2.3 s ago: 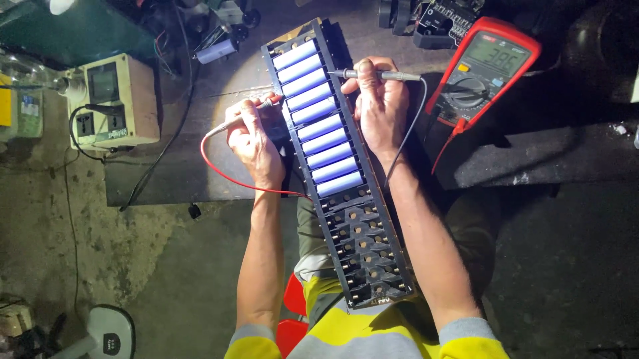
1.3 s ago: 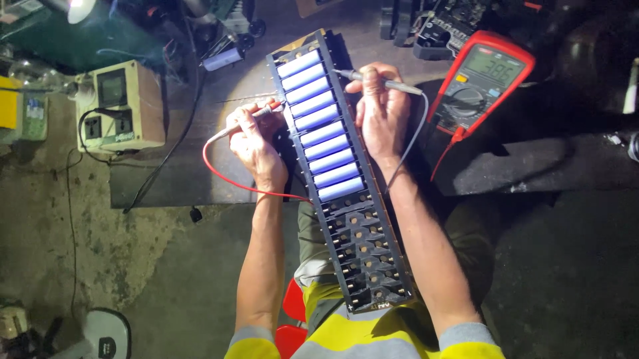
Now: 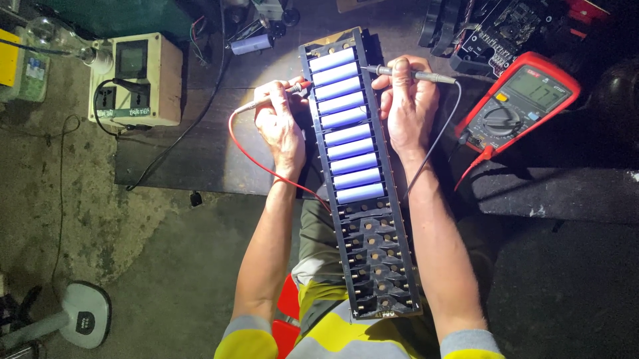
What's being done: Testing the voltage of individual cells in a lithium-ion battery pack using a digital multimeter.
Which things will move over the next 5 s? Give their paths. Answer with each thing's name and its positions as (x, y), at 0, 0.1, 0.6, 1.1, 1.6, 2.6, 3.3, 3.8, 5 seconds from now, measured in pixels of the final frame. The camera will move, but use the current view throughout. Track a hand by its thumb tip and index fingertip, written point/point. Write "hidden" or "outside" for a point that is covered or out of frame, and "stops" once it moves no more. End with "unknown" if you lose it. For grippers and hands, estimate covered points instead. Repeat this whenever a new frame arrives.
red-tipped test probe: (272, 98) (272, 98) (274, 95) (274, 96) (273, 95) (266, 79) (271, 78) (270, 78) (275, 81)
left hand: (274, 86)/(286, 86) (274, 86)/(286, 87) (276, 83)/(285, 86) (276, 82)/(286, 86) (277, 81)/(287, 85) (267, 68)/(280, 67) (273, 67)/(283, 68) (273, 67)/(283, 68) (279, 67)/(292, 69)
right hand: (402, 62)/(394, 68) (402, 62)/(394, 68) (401, 62)/(391, 67) (402, 62)/(394, 66) (401, 60)/(395, 64) (402, 51)/(390, 53) (397, 52)/(388, 55) (398, 51)/(388, 55) (403, 57)/(380, 75)

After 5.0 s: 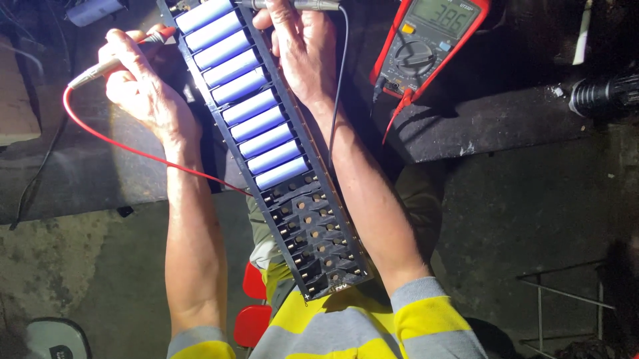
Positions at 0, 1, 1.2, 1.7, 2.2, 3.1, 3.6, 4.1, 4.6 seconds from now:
red digital multimeter: (427, 40) (427, 40) (427, 40) (427, 40) (427, 40) (434, 50) (477, 184) (400, 215) hidden
red-tipped test probe: (120, 60) (299, 330) outside (471, 319) (479, 276) (424, 239) (430, 252) (429, 215) hidden
grey test probe with black lead: (295, 4) (446, 192) (492, 284) (481, 309) (475, 273) (419, 225) (424, 233) hidden hidden
left hand: (111, 40)/(144, 38) (232, 319)/(254, 316) outside/(359, 344) (440, 323)/(480, 325) (388, 80)/(389, 43) (458, 76)/(404, 17) (478, 232)/(444, 174) (423, 232)/(378, 192) (334, 180)/(334, 166)
right hand: outside/(262, 27) (431, 198)/(431, 172) (483, 308)/(486, 273) (469, 305)/(482, 292) (457, 273)/(458, 265) (415, 236)/(411, 228) (416, 240)/(415, 226) (431, 215)/(431, 198) (409, 134)/(425, 120)

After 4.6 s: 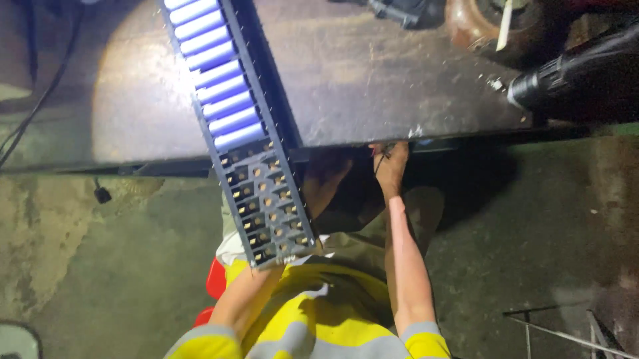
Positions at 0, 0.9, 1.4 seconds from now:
black battery holder with blue cells: (234, 118) (210, 135) (149, 126)
left hand: (315, 181)/(317, 168) (169, 262)/(188, 267) (52, 270)/(69, 247)
right hand: (387, 138)/(401, 126) (375, 125)/(379, 120) (378, 147)/(376, 148)

